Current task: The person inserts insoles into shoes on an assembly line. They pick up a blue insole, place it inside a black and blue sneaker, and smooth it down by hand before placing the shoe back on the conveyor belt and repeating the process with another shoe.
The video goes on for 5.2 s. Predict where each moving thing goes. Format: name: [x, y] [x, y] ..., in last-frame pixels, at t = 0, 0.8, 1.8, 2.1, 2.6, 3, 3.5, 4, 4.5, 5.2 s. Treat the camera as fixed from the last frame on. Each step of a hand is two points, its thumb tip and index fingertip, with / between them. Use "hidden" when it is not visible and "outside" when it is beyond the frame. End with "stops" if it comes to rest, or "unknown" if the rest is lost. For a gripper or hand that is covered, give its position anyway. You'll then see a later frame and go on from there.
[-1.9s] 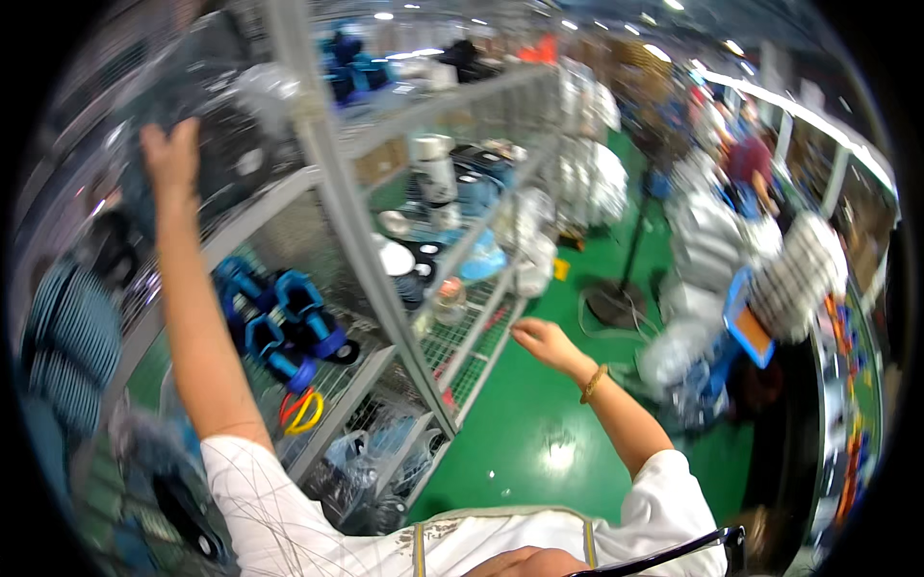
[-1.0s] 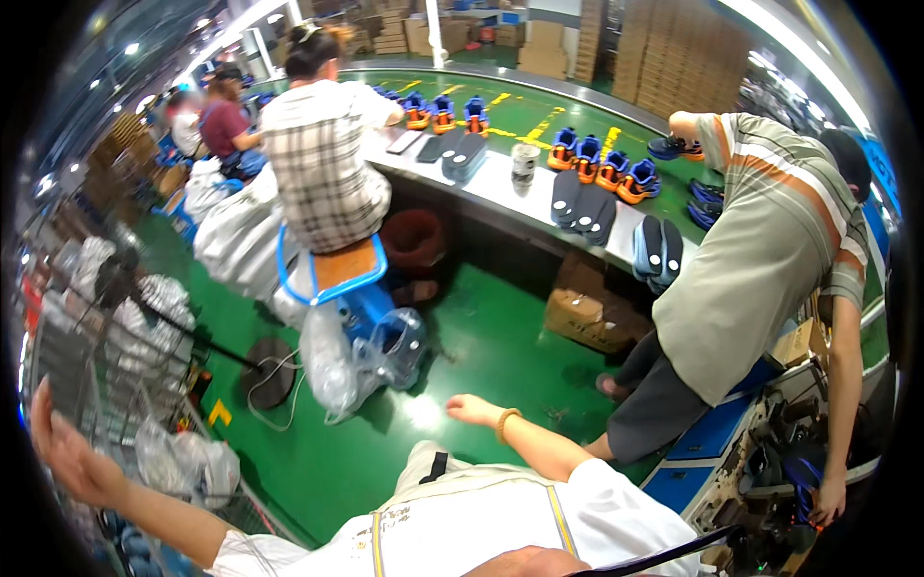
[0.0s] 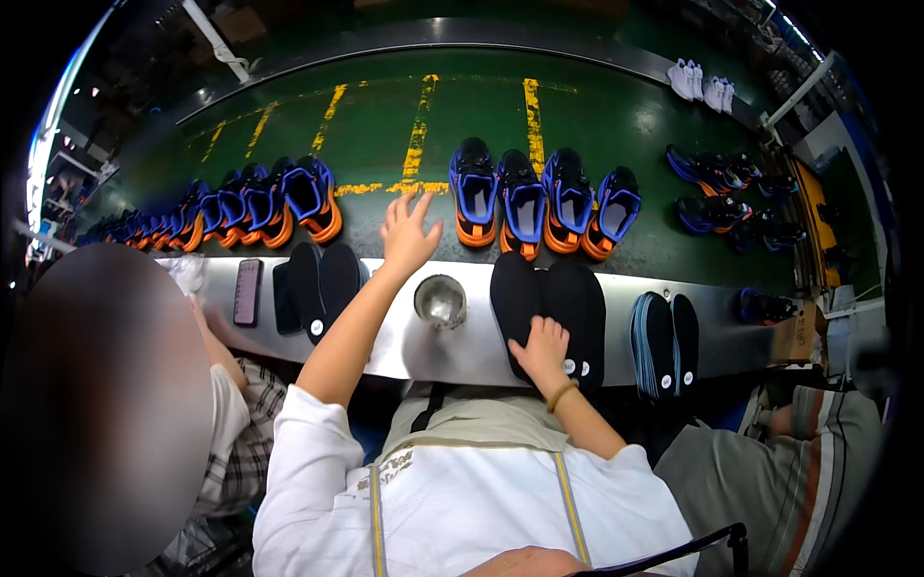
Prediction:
black and blue sneaker with orange sole: [474, 192] [456, 204] stops
black and blue sneaker with orange sole: [612, 212] [612, 212] [612, 212] [612, 212] [612, 212] [612, 212] [612, 212] [618, 178] stops
black insole with blue underside: [515, 300] [484, 194] [472, 209] [477, 219] [475, 217] [469, 214] [460, 207] stops
black insole with blue underside: hidden hidden hidden hidden hidden hidden hidden [624, 310] [618, 313] [527, 206]
left hand: [437, 228]/[430, 195] [463, 168]/[458, 174] [461, 175]/[462, 181] [457, 174]/[461, 177] [457, 178]/[455, 168] [465, 200]/[458, 181] [443, 187]/[440, 177] [438, 168]/[439, 164] [515, 180]/[514, 155] [525, 178]/[514, 190]
right hand: [510, 345]/[534, 323] [513, 234]/[516, 230] [471, 223]/[472, 223] [477, 235]/[482, 237] [478, 236]/[480, 237] [473, 244]/[478, 234] [549, 265]/[573, 238] [604, 239]/[626, 205] [611, 359]/[630, 345] [534, 233]/[538, 232]

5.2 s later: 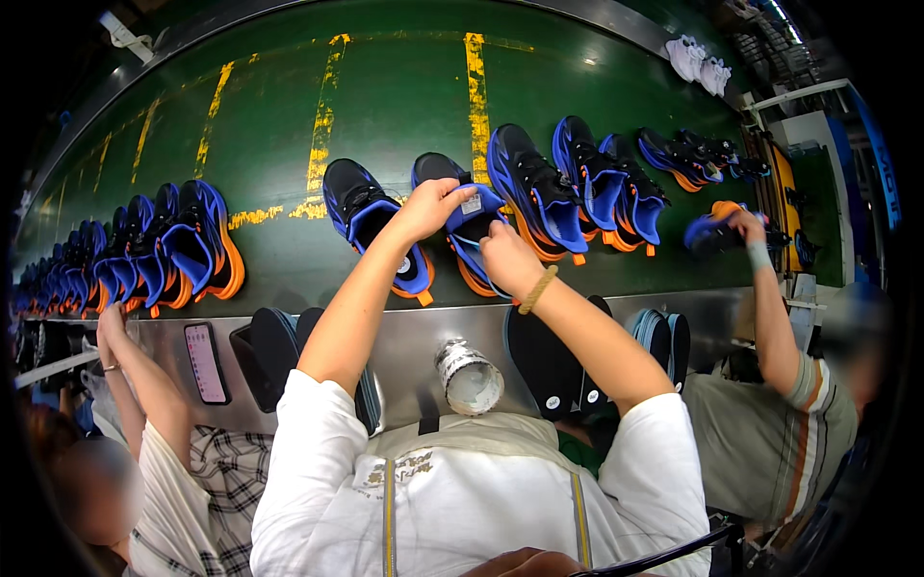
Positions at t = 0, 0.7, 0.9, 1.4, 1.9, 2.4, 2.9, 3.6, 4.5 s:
black and blue sneaker with orange sole: [537, 192] [537, 192] [537, 192] [537, 192] [537, 192] [537, 192] [533, 193] [526, 211] [534, 211]
black insole with blue underside: [476, 234] [471, 234] [468, 240] [474, 245] [491, 251] [474, 246] stops
black insole with blue underside: hidden hidden hidden hidden hidden [562, 336] [593, 340] [553, 220] [543, 227]
left hand: [472, 191]/[457, 204] [466, 198]/[453, 206] [462, 201]/[448, 210] [466, 205]/[454, 193] [473, 238]/[467, 212] [407, 172]/[400, 173] [549, 203]/[546, 178] [535, 176]/[522, 183] [542, 188]/[533, 197]
right hand: [485, 258]/[489, 254] [473, 249]/[478, 248] [471, 260]/[477, 257] [486, 265]/[486, 257] [516, 298]/[519, 282] [532, 329]/[542, 304] [607, 379]/[622, 355] [558, 240]/[559, 239] [539, 245]/[537, 243]

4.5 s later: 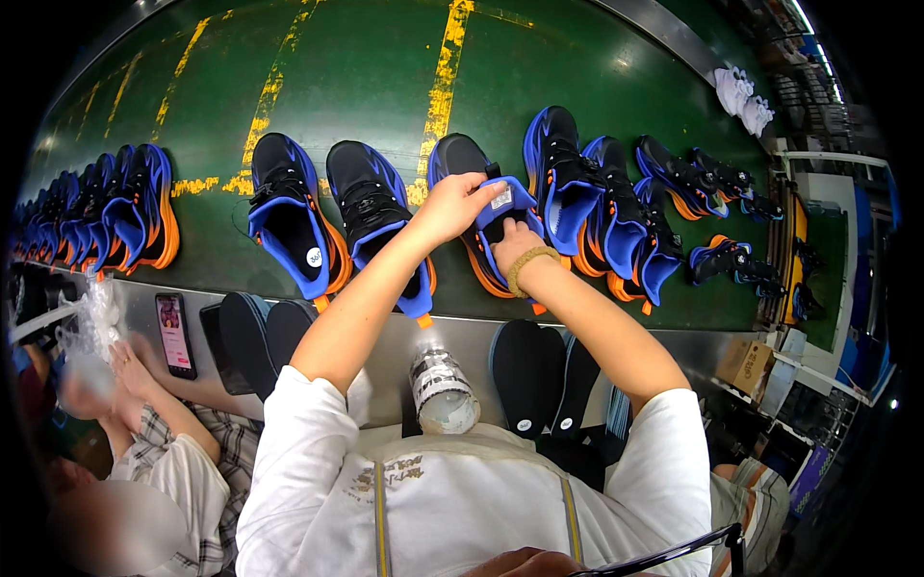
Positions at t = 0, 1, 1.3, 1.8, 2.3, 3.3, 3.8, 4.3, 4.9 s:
black and blue sneaker with orange sole: [484, 213] [482, 227] [456, 215] [440, 209] stops
black and blue sneaker with orange sole: [562, 180] [562, 180] [562, 180] [562, 180] [547, 197] [532, 214] [524, 218] [524, 221] [519, 228]
black insole with blue underside: [498, 231] [506, 260] [474, 237] stops
black insole with blue underside: hidden [592, 364] [592, 364] [592, 366] [660, 329] [545, 231] [531, 235] [538, 242] [539, 257]
left hand: [496, 188]/[488, 196] [491, 233]/[495, 206] [441, 200]/[440, 186] [496, 110]/[481, 128] [577, 173]/[560, 160] [561, 188]/[539, 193] [552, 202]/[532, 203] [551, 205]/[552, 184] [521, 230]/[524, 221]
right hand: [493, 249]/[493, 246] [515, 325]/[522, 306] [483, 308]/[489, 286] [570, 395]/[594, 380] [662, 346]/[656, 342] [548, 254]/[548, 252] [539, 264]/[539, 244] [543, 287]/[550, 276] [558, 314]/[561, 303]

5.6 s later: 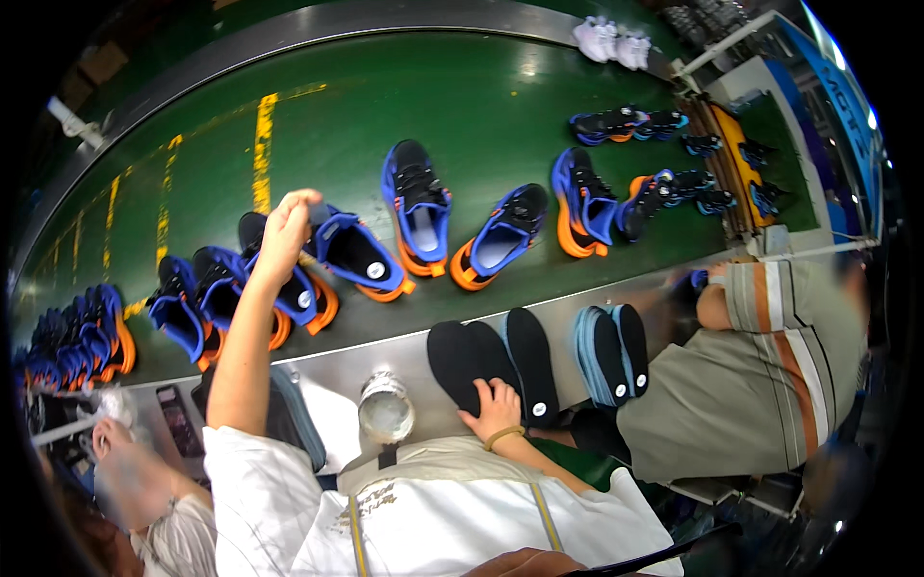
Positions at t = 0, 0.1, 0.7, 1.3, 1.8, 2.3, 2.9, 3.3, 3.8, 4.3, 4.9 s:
black and blue sneaker with orange sole: [357, 252] [336, 249] stops
black and blue sneaker with orange sole: [417, 206] [417, 206] [413, 216] [404, 222] [405, 225] [407, 229] [405, 230] [400, 234] [394, 228] stops
black and blue sneaker with orange sole: [501, 237] [501, 237] [501, 237] [501, 237] [501, 237] [501, 237] [501, 237] [501, 237] [502, 234] [477, 232] [478, 233]
black insole with blue underside: [462, 368] [461, 366] [480, 234] [415, 232] [419, 238] [423, 242] [425, 255] [410, 249] [408, 237] stops
black insole with blue underside: hidden hidden hidden hidden hidden hidden hidden [553, 331] [560, 342] [618, 269] [494, 240]
left hand: [304, 206]/[314, 215] [304, 188]/[316, 200] [429, 186]/[409, 186] [407, 189]/[394, 204] [413, 194]/[402, 209] [410, 194]/[390, 186] [411, 228]/[407, 215] [387, 206]/[380, 207] [482, 223]/[474, 205] [491, 207]/[481, 191] [490, 205]/[479, 207]
right hand: [462, 413]/[476, 382] [463, 412]/[480, 383] [522, 285]/[522, 277] [411, 259]/[420, 248] [417, 254]/[421, 251] [432, 272]/[423, 261] [445, 308]/[445, 295] [481, 327]/[479, 307] [557, 380]/[573, 358] [622, 299]/[620, 297] [496, 265]/[497, 259]

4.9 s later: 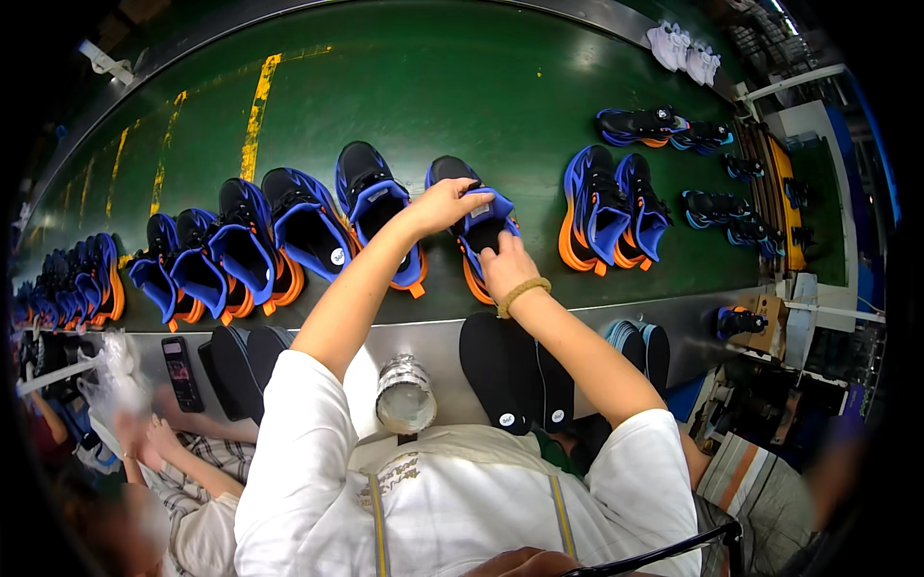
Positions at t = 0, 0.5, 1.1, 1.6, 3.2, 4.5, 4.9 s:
black and blue sneaker with orange sole: [474, 226] [473, 223] [472, 223] [471, 225] [457, 218] stops
black and blue sneaker with orange sole: [593, 209] [593, 209] [593, 209] [593, 209] [593, 211] [542, 219] [543, 217]
black insole with blue underside: hidden hidden [511, 363] [511, 363] [580, 361] [562, 230] [552, 227]
left hand: [489, 198]/[480, 197] [488, 196]/[464, 213] [479, 197]/[458, 197] [476, 222]/[468, 209] [609, 214]/[607, 187] [568, 192]/[541, 193] [562, 193]/[535, 204]
right hand: [487, 265]/[491, 258] [491, 262]/[495, 260] [494, 280]/[490, 268] [494, 297]/[501, 288] [583, 396]/[583, 376] [562, 259]/[565, 258] [541, 247]/[538, 245]

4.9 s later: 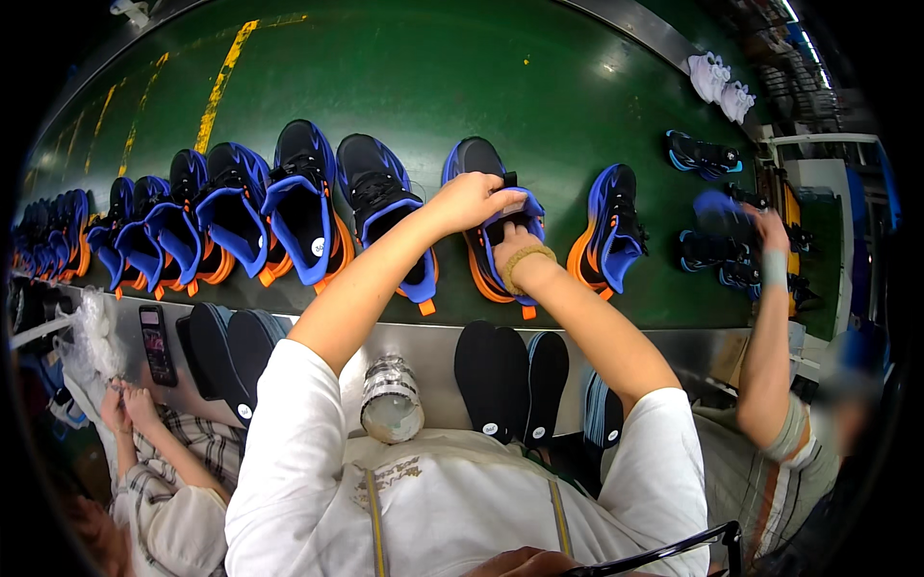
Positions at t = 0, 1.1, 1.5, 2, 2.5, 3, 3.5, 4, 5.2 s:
black and blue sneaker with orange sole: [492, 221] [486, 225] [481, 223] [470, 218] stops
black and blue sneaker with orange sole: [608, 231] [608, 231] [608, 231] [611, 230] [579, 223] [536, 226] stops
black insole with blue underside: [504, 232] [509, 255] [501, 246] [505, 252] stops
black insole with blue underside: [546, 385] [546, 385] [546, 385] [558, 369] [634, 365] [572, 276] [559, 249] [549, 241] hidden
left hand: [516, 196]/[485, 204] [488, 236]/[492, 225] [466, 158]/[461, 169] [619, 227]/[613, 201] [600, 189]/[590, 170] [559, 191]/[536, 197] [566, 201]/[536, 204] [559, 203]/[534, 210] [560, 234]/[548, 215]
right hand: [494, 252]/[493, 249] [511, 322]/[517, 315] [519, 310]/[536, 283] [536, 408]/[561, 386] [616, 388]/[622, 381] [562, 271]/[560, 272] [544, 280]/[553, 271] [533, 245]/[532, 246] [502, 254]/[496, 231]

